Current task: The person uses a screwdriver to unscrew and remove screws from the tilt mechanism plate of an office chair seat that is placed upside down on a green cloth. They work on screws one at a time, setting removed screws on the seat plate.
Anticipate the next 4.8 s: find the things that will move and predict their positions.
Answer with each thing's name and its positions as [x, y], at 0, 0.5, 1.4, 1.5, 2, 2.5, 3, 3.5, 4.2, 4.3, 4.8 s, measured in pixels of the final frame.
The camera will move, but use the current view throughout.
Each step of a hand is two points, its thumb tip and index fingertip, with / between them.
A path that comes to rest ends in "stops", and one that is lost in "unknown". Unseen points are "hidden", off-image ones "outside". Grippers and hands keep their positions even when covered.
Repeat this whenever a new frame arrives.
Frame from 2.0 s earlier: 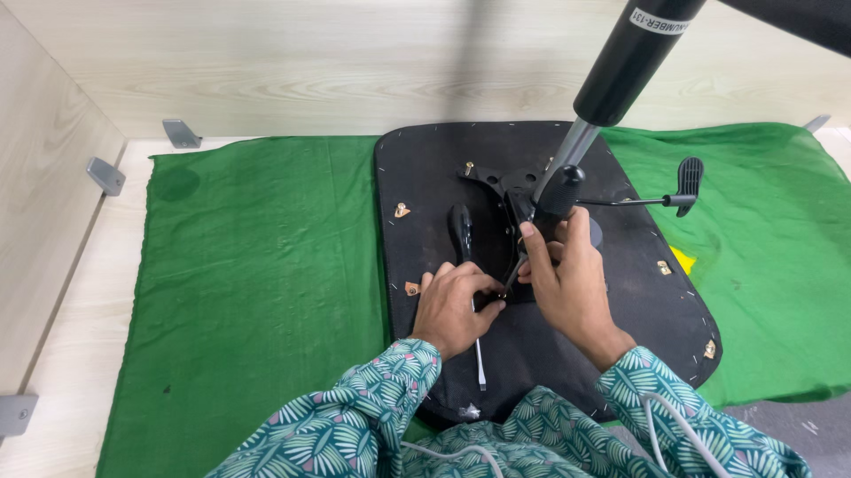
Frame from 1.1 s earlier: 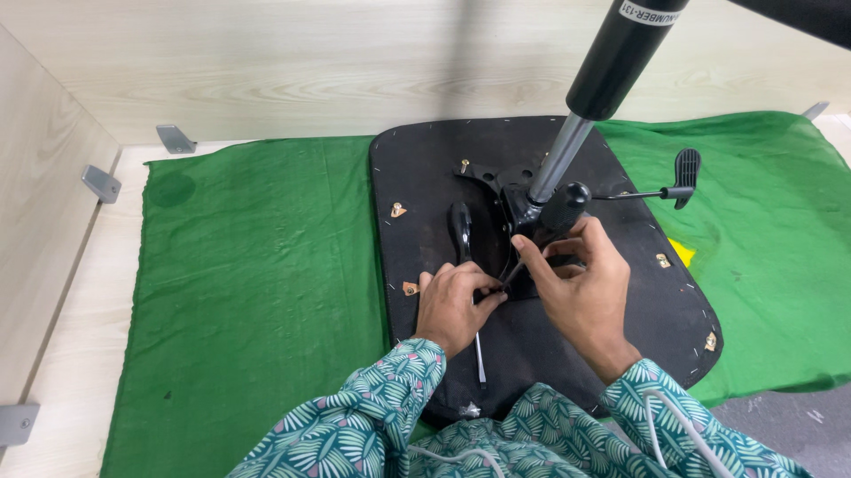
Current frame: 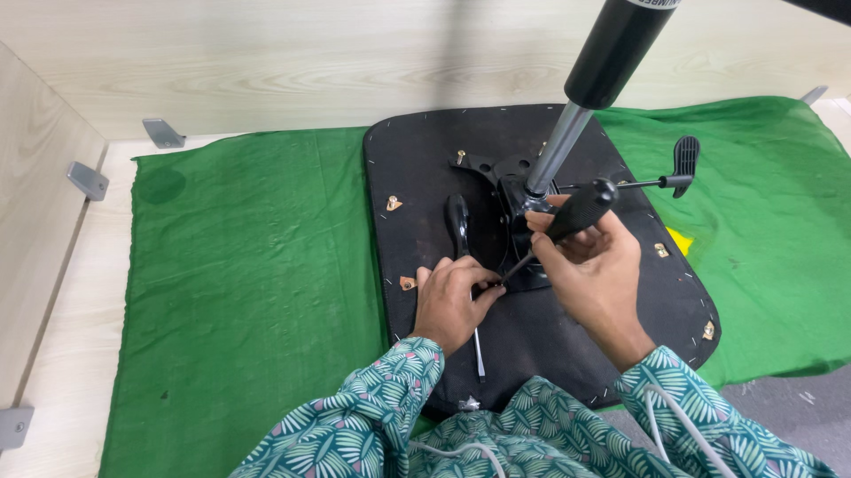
short black-handled screwdriver: [553, 232] [559, 257] [544, 311] [543, 311] [544, 312] [542, 312] [541, 264] [550, 230] [534, 228] [538, 228] [548, 234]
right hand: [540, 238]/[548, 203] [518, 242]/[530, 239] [507, 278]/[504, 287] [505, 277]/[504, 287] [506, 279]/[504, 288] [506, 285]/[502, 283] [520, 260]/[509, 224] [538, 211]/[557, 194] [520, 232]/[540, 208] [523, 233]/[538, 197] [523, 232]/[541, 214]

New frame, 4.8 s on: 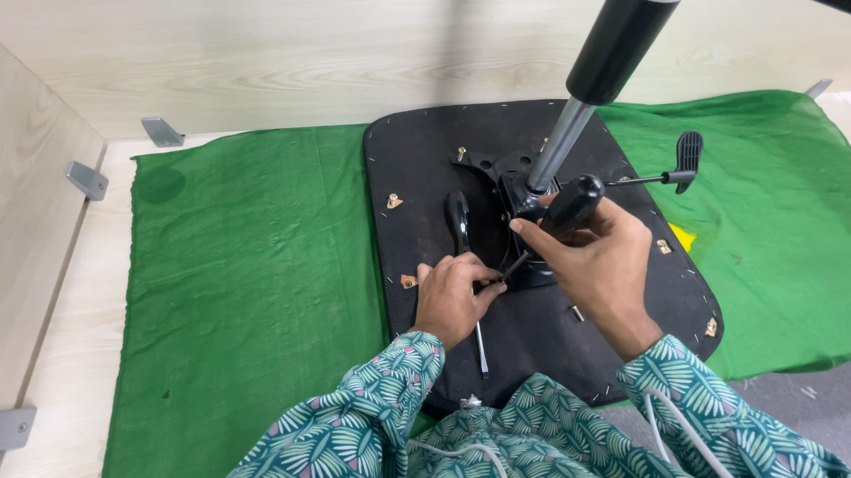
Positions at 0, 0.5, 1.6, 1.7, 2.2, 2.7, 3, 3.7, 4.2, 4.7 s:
short black-handled screwdriver: [549, 228] [547, 230] [474, 276] stops
long black-handled flathead screwdriver: [469, 280] [469, 280] [429, 262] [430, 262] [471, 243] [539, 188] [557, 188] [608, 186] [583, 208] [571, 203]
left hand: [503, 288]/[500, 282] [503, 290]/[499, 285] [446, 261]/[441, 235] [446, 266]/[441, 240] [483, 261]/[484, 234] [536, 261]/[512, 224] [530, 292]/[513, 270] [508, 289]/[505, 263] [503, 286]/[507, 271] [507, 287]/[507, 276]
right hand: [523, 227]/[542, 208] [524, 227]/[534, 205] [461, 275]/[452, 256] [462, 274]/[457, 252] [502, 210]/[480, 229] [540, 175]/[537, 184] [556, 179]/[560, 172] [604, 178]/[602, 162] [581, 199]/[579, 191] [551, 196]/[555, 191]

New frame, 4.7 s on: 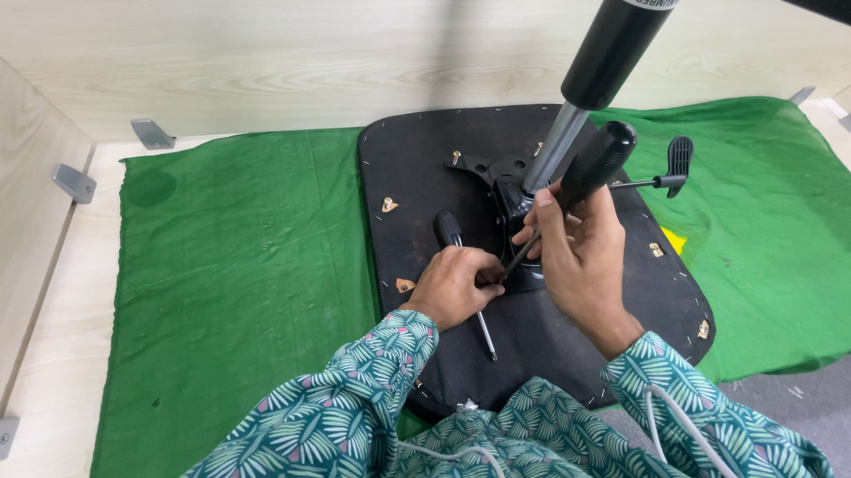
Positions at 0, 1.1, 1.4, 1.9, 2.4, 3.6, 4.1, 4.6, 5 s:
long black-handled flathead screwdriver: [562, 204] [570, 216] [564, 214] [567, 207] [581, 218] [557, 211] [557, 204] [557, 205] [570, 207]
right hand: [543, 198]/[547, 193] [552, 218]/[547, 210] [537, 207]/[542, 196] [547, 209]/[551, 181] [552, 212]/[567, 203] [539, 211]/[535, 190] [530, 204]/[542, 189] [543, 213]/[545, 177] [552, 212]/[554, 188]

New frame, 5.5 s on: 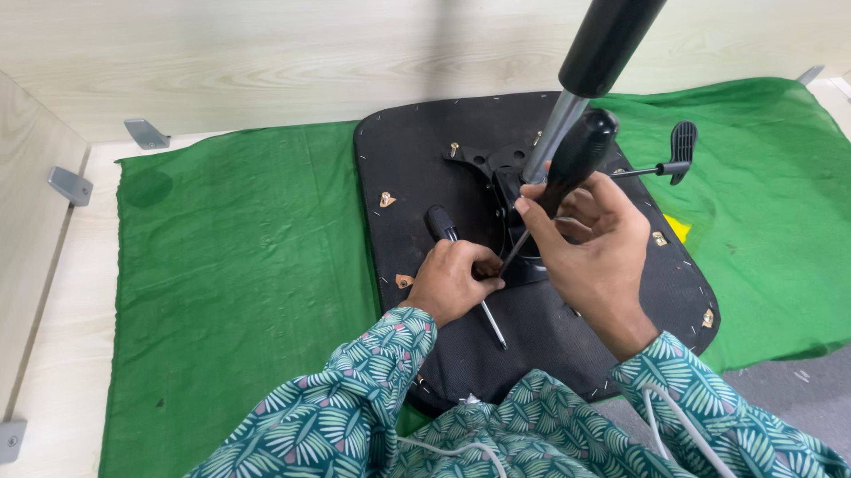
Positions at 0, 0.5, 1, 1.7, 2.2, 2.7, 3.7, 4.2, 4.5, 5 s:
long black-handled flathead screwdriver: [552, 197] [559, 199] [560, 194] [571, 191] [534, 288] [535, 297] [545, 308] [546, 311] [543, 311] [537, 220]
right hand: [528, 208]/[544, 175] [530, 195]/[539, 185] [544, 199]/[550, 173] [555, 182]/[548, 144] [499, 264]/[498, 259] [500, 279]/[495, 263] [506, 273]/[507, 271] [509, 274]/[505, 282] [508, 273]/[505, 282] [512, 209]/[518, 198]

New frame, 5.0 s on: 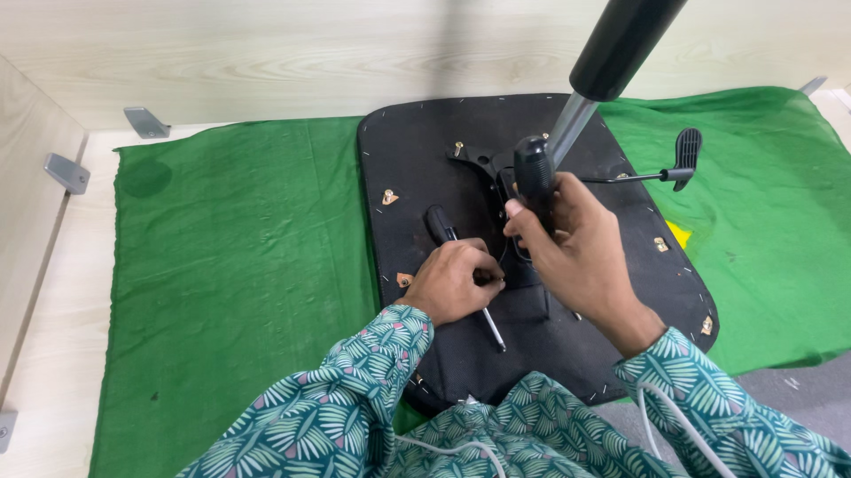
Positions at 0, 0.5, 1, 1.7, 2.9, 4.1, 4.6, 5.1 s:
long black-handled flathead screwdriver: [539, 219] [553, 206] [555, 213] [550, 224] [547, 208] [551, 317] [550, 316] [545, 311]
left hand: [499, 287]/[498, 280] [496, 294]/[496, 277] [498, 288]/[494, 278] [499, 286]/[494, 276] [499, 289]/[491, 279] [497, 288]/[492, 280] [495, 289]/[492, 279] [484, 287]/[482, 261]
right hand: [514, 208]/[520, 197] [533, 189]/[556, 171] [528, 197]/[556, 181] [534, 224]/[544, 182] [525, 218]/[536, 179] [506, 277]/[504, 284] [505, 277]/[502, 285] [511, 268]/[504, 280]

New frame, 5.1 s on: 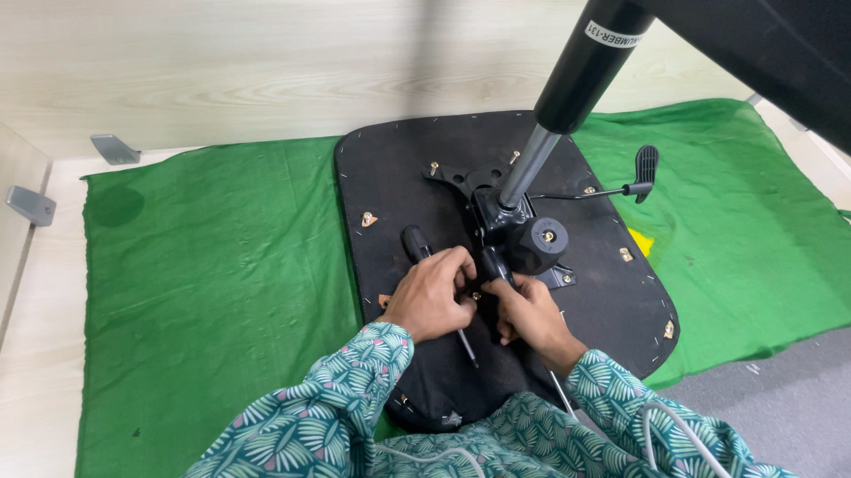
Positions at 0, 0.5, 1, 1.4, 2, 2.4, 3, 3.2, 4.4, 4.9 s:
short black-handled screwdriver: [439, 291] [407, 266] [416, 260] [456, 255] [508, 214] [545, 222] [530, 244] [514, 246] [502, 243] [501, 236]
long black-handled flathead screwdriver: [525, 324] [459, 291] [455, 306] [454, 293] stops
left hand: [466, 303]/[464, 279] [430, 271]/[439, 249] [434, 266]/[446, 245] [475, 270]/[484, 255] [493, 254]/[468, 253] [470, 304]/[469, 284] [483, 303]/[479, 291] [485, 302]/[477, 293] stops
right hand: [492, 284]/[486, 295] [442, 271]/[446, 244] [446, 266]/[443, 254] [464, 207]/[444, 236] [505, 186]/[503, 177] [519, 183]/[548, 215] [499, 217]/[522, 247] [485, 219]/[491, 248] [481, 252]/[484, 241] [480, 248]/[497, 242]

